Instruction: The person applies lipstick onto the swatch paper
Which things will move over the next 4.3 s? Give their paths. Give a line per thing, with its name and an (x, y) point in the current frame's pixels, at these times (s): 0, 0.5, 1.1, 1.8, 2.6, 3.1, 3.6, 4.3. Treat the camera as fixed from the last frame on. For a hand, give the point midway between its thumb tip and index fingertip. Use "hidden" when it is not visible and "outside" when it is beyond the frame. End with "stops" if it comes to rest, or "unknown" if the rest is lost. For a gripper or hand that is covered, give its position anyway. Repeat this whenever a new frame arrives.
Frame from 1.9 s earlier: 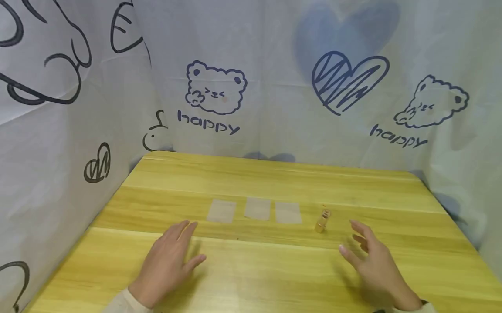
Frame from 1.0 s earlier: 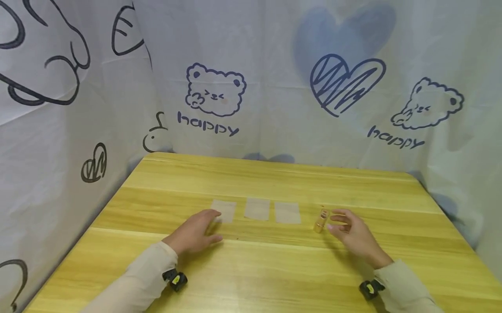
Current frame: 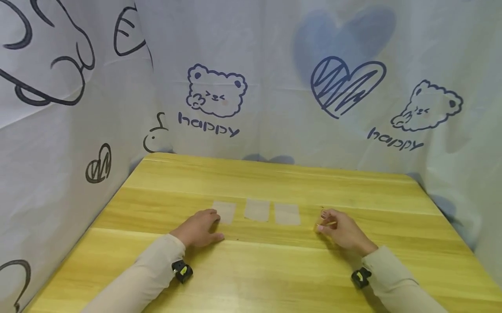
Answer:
lipstick tube: (321, 223) (320, 223) (320, 217) (302, 216) (286, 215) (280, 217) stops
clear lipstick cap: (323, 214) (323, 212) (316, 208) (292, 209) (277, 213) (270, 217) stops
right hand: (313, 220) (312, 215) (308, 216) (294, 214) (281, 214) (275, 212) (275, 214) (276, 217)

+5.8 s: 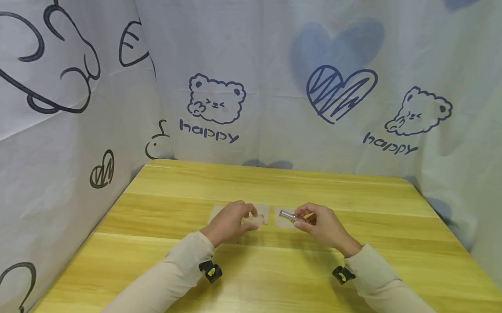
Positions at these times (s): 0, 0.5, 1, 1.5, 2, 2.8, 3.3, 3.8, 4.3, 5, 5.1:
lipstick tube: (293, 217) (295, 215) (295, 217) (294, 218) (294, 219) (291, 215) (282, 213) stops
clear lipstick cap: (260, 219) (255, 219) (254, 228) (252, 235) (251, 239) stops
left hand: (257, 219) (254, 222) (253, 232) (250, 237) (250, 238) (261, 214) (272, 205) stops
right hand: (291, 216) (290, 216) (290, 217) (290, 218) (289, 219) (287, 215) (279, 214) (278, 215) (281, 211) stops

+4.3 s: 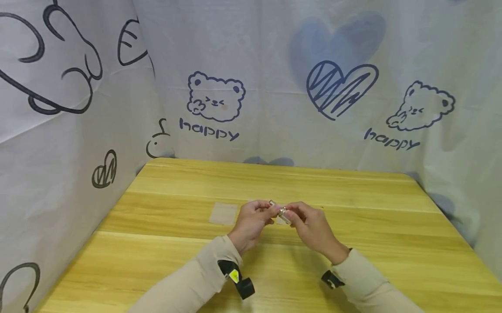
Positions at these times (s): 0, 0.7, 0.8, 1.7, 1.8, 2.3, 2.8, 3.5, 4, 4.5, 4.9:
lipstick tube: (282, 211) (281, 209) (281, 209) (279, 208) (279, 208) (278, 207) (277, 200) (274, 197) (270, 198) (265, 198) (259, 198)
left hand: (275, 202) (274, 200) (273, 200) (273, 201) (273, 201) (272, 200) (264, 198) (240, 200) (223, 207) (223, 213) (223, 212)
right hand: (282, 208) (281, 207) (281, 206) (277, 209) (278, 209) (278, 207) (277, 200) (272, 197) (267, 195) (262, 196) (257, 195)

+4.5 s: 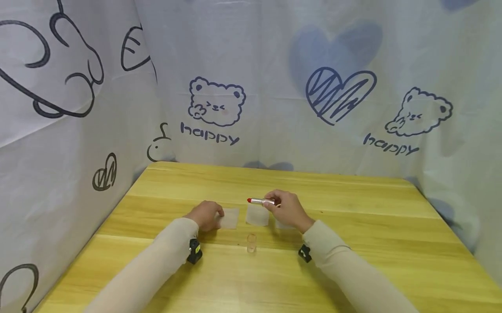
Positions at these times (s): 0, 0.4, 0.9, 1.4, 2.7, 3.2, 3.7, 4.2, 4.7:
lipstick tube: (264, 202) (259, 202) (252, 203) (247, 205) (239, 207) (238, 207) (238, 207) stops
right hand: (261, 200) (257, 199) (249, 201) (245, 202) (237, 202) (236, 202) (236, 203) (234, 205) (233, 207)

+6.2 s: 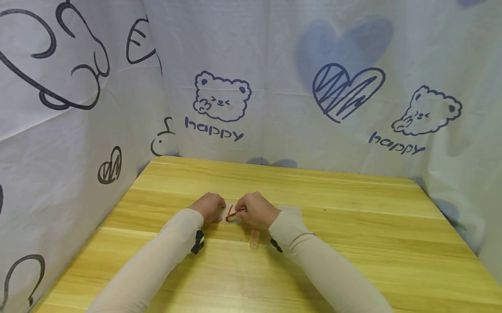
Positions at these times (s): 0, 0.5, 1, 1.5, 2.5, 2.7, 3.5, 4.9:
lipstick tube: (237, 212) (236, 214) (242, 208) (255, 199) (271, 199) (270, 199) (269, 201) (271, 206)
left hand: (224, 210) (224, 210) (224, 209) (226, 209) (254, 207) stops
right hand: (235, 211) (234, 212) (241, 204) (255, 194) (271, 195) (270, 196) (268, 197) (269, 203)

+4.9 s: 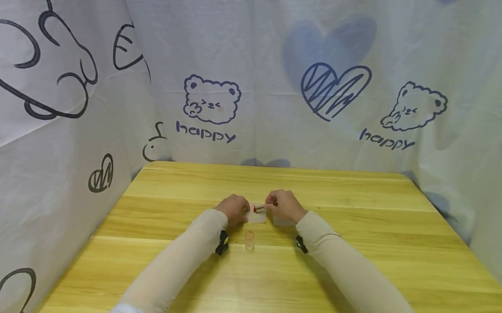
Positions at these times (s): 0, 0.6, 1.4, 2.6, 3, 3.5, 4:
lipstick tube: (264, 207) (265, 210) (265, 214) (267, 208) (276, 204) (288, 203) (289, 203)
left hand: (248, 212) (248, 212) (248, 212) (249, 212) (259, 213) (269, 215) (272, 221)
right hand: (263, 203) (263, 206) (262, 210) (267, 204) (277, 200) (289, 196) (289, 198)

